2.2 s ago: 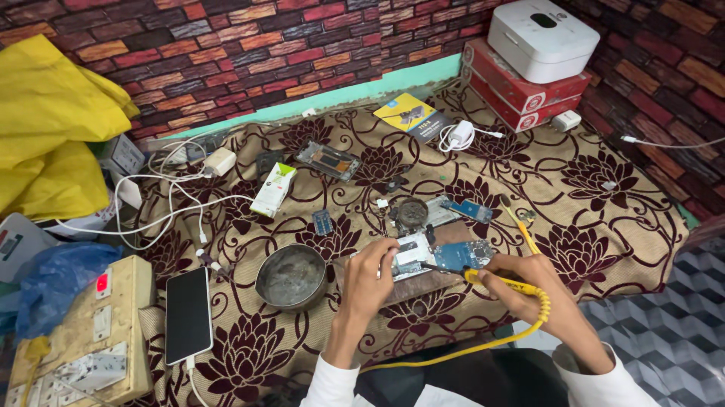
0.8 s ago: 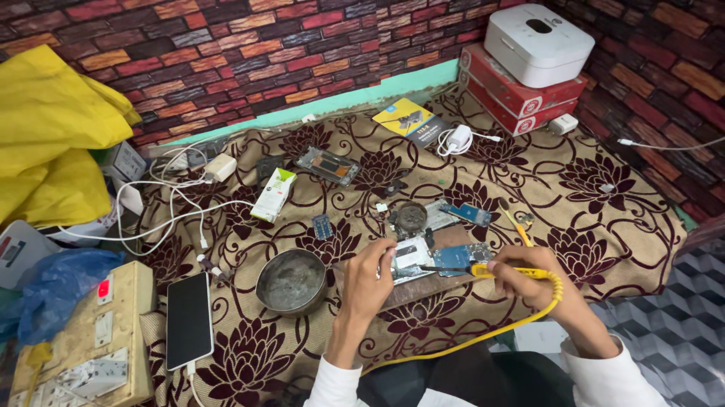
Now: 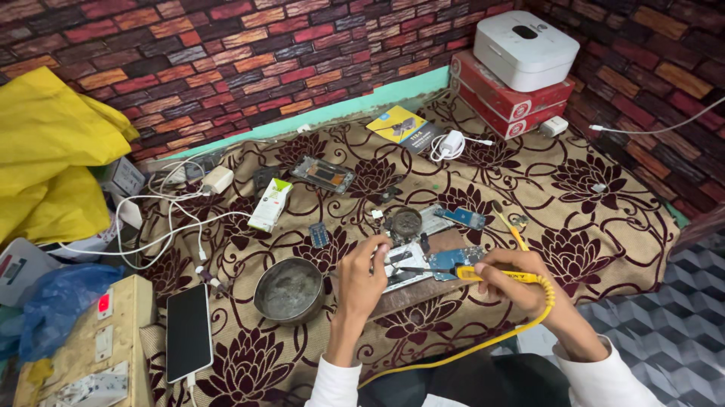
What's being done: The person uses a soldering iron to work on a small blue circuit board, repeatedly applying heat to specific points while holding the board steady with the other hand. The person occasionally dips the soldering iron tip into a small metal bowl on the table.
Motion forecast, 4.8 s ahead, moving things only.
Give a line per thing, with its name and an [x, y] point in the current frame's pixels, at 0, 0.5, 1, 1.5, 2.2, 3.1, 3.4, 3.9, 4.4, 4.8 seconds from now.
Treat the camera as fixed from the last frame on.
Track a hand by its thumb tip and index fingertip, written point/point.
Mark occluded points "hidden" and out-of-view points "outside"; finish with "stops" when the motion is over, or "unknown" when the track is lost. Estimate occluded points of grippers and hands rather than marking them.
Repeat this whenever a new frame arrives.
yellow soldering iron: [473, 274] [474, 278] [470, 276] [474, 266] [495, 253] stops
left hand: [383, 246]/[387, 240] [367, 249]/[370, 242] [381, 251]/[384, 242] [381, 271]/[383, 253] [398, 299]/[404, 277] [405, 273]/[395, 260] [397, 266]/[398, 247] [404, 292]/[394, 274] [400, 267]/[398, 260] [379, 271]/[387, 254]
right hand: [482, 270]/[477, 280] [483, 274]/[481, 279] [480, 272]/[474, 277] [483, 263]/[480, 271] [507, 252]/[504, 258] stops

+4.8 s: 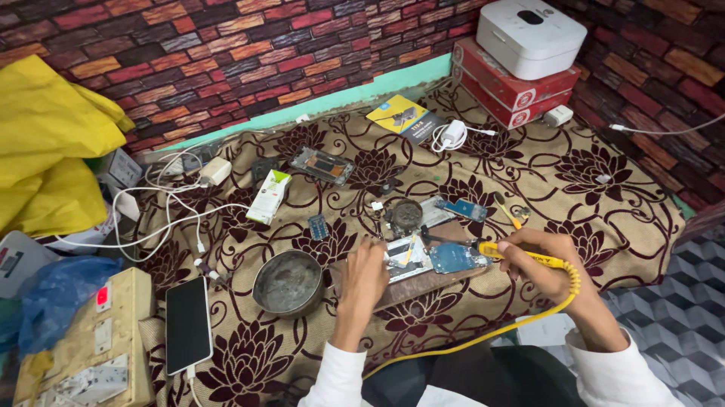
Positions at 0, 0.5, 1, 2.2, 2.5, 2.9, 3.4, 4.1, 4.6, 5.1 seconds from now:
yellow soldering iron: [493, 249] [486, 258] [465, 275] stops
left hand: [377, 264]/[384, 247] [397, 273]/[389, 259] [364, 240]/[368, 263] stops
right hand: [505, 249]/[498, 253] [498, 257]/[494, 266] [474, 273]/[472, 280] [469, 272]/[467, 279] stops

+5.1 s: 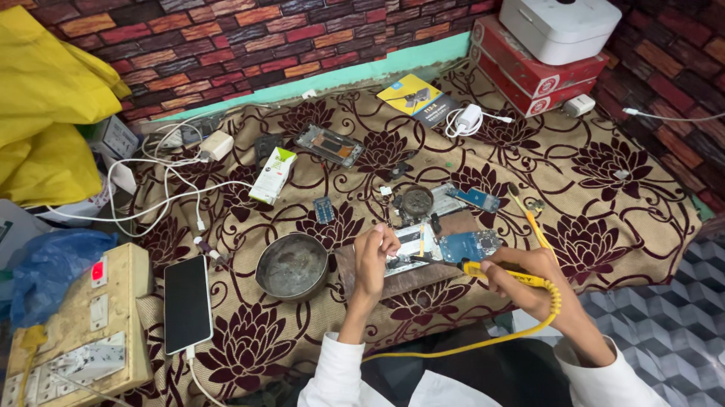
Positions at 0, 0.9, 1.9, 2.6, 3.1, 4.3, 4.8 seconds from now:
yellow soldering iron: [478, 269] [477, 270] [477, 271] [467, 260] [469, 258] [466, 267] [473, 262]
right hand: [488, 267]/[484, 276] [484, 269]/[483, 273] [485, 270]/[482, 273] [472, 259]/[472, 249] [478, 254]/[475, 258] [469, 270]/[471, 271] [480, 267]/[479, 268]

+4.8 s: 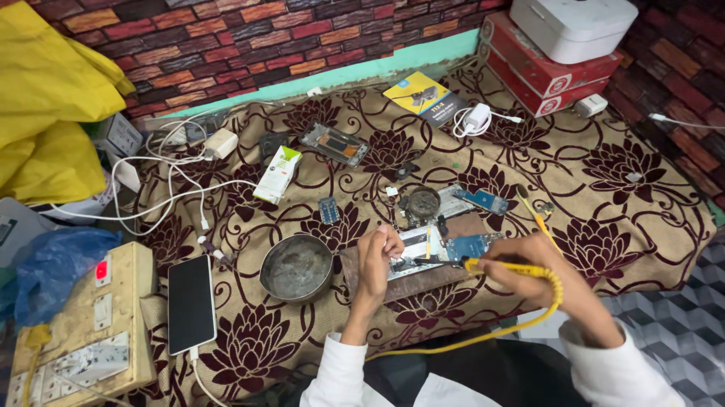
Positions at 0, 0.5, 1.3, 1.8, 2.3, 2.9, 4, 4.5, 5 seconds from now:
right hand: [486, 271]/[485, 272] [483, 255]/[485, 242] [480, 274]/[483, 276] [483, 270]/[489, 280] [487, 274]/[484, 277] [483, 276]/[483, 276] [489, 260]/[491, 258] [485, 267]/[487, 268] [483, 273]/[483, 277]

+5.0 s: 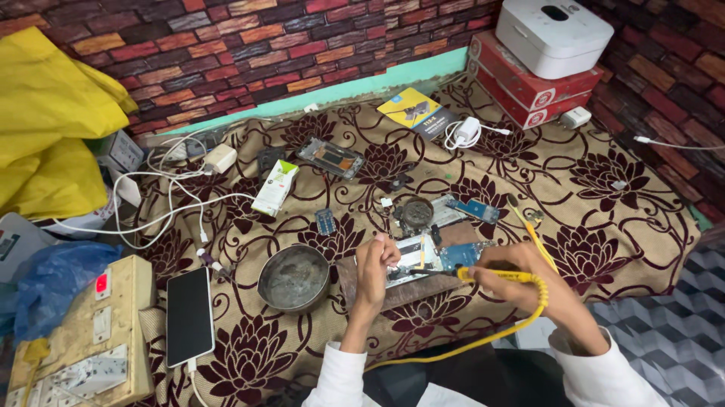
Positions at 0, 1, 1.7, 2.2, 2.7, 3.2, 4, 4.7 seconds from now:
right hand: [475, 278]/[475, 281] [469, 272]/[474, 262] [476, 284]/[477, 264] [475, 266]/[477, 270] [474, 264]/[480, 264] [475, 264]/[477, 273] [472, 280]/[473, 269] [468, 288]/[468, 283]

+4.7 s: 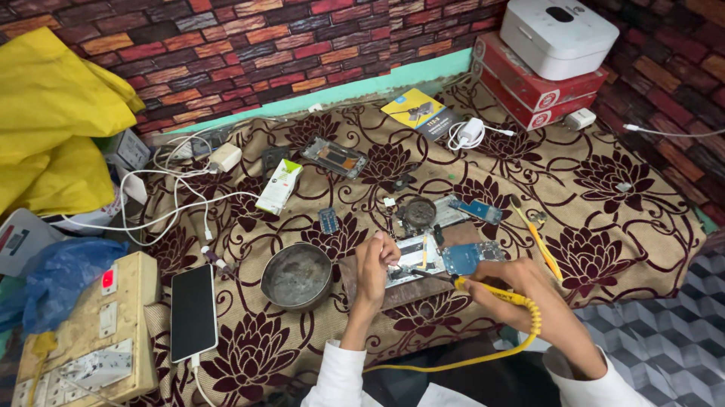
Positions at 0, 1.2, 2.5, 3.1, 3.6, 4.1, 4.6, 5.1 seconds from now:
yellow soldering iron: [469, 285] [470, 280] [473, 278] [473, 274] [472, 273] [474, 262] [473, 267] [475, 270]
right hand: [470, 290]/[470, 284] [477, 281]/[480, 273] [479, 279]/[484, 267] [478, 273]/[475, 272] [476, 282]/[478, 271] [485, 253]/[484, 246] [477, 266]/[476, 262] [484, 274]/[485, 256]

